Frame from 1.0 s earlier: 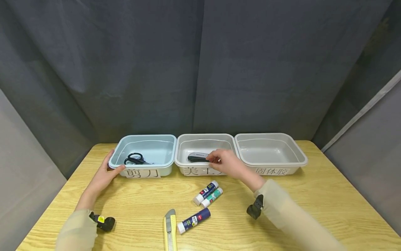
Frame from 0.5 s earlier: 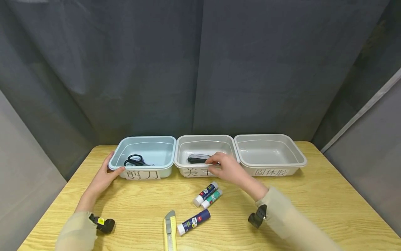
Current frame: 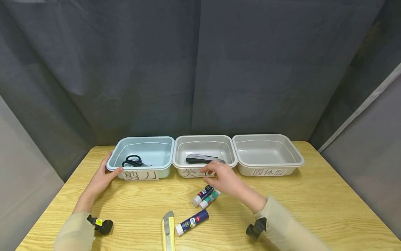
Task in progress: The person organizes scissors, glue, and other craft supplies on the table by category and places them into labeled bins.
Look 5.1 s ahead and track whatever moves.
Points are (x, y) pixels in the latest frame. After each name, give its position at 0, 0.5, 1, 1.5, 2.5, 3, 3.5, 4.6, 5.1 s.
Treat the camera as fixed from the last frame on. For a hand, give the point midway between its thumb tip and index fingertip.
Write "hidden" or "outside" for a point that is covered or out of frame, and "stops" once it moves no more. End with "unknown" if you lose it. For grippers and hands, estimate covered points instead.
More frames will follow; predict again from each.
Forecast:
yellow utility knife: (168, 235) (168, 235) (168, 235) (168, 235) (168, 235) (167, 240) (165, 237) (180, 204) (190, 184)
right hand: (208, 174) (204, 183) (193, 206) (181, 222) (170, 236) (172, 239) (171, 230) (193, 191) (203, 175)

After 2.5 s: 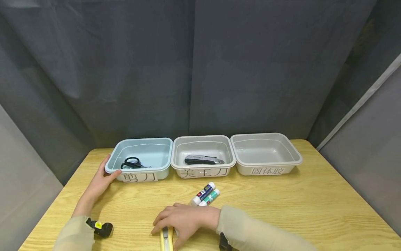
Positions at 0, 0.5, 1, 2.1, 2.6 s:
yellow utility knife: (167, 238) (166, 241) (164, 238) (179, 204) (189, 184)
right hand: (169, 237) (171, 240) (171, 231) (192, 192) (201, 175)

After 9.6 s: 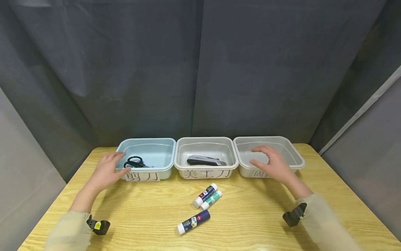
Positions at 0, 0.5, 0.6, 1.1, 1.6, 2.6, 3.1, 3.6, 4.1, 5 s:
large dark blue glue stick: (194, 222) (194, 222) (194, 222) (194, 222) (194, 222) (194, 222) (194, 220) (197, 219) (204, 207) (220, 193)
left hand: (135, 160) (152, 166) (156, 167) (171, 173) (185, 185) (201, 209) (198, 220) (200, 216) (210, 204) (224, 191)
right hand: (256, 155) (268, 156) (271, 156) (287, 156) (292, 157) (302, 157) (302, 157) (300, 155) (296, 157) (296, 156)

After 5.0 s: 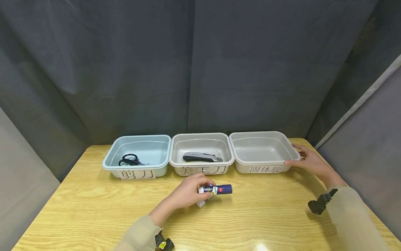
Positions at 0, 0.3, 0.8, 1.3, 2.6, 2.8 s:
large dark blue glue stick: (216, 190) (221, 185) (227, 173) (237, 160) (255, 149) (257, 150)
left hand: (219, 188) (225, 183) (231, 171) (239, 160) (257, 149) (258, 150)

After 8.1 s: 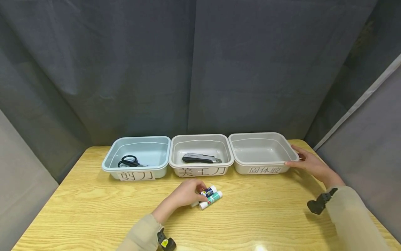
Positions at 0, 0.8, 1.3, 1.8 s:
small dark blue glue stick: (205, 194) (208, 189) (214, 183) (226, 176)
left hand: (213, 193) (216, 186) (224, 181) (235, 175)

